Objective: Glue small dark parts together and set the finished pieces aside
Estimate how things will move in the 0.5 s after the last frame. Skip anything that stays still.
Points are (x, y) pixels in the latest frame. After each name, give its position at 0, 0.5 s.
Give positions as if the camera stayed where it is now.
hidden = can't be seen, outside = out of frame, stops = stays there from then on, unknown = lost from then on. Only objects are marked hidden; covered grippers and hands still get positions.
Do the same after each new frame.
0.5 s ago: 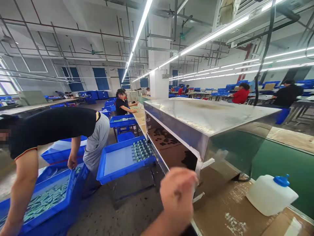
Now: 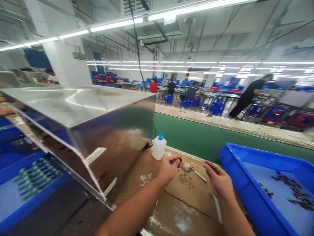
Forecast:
thin glue applicator stick: (199, 175) (200, 169)

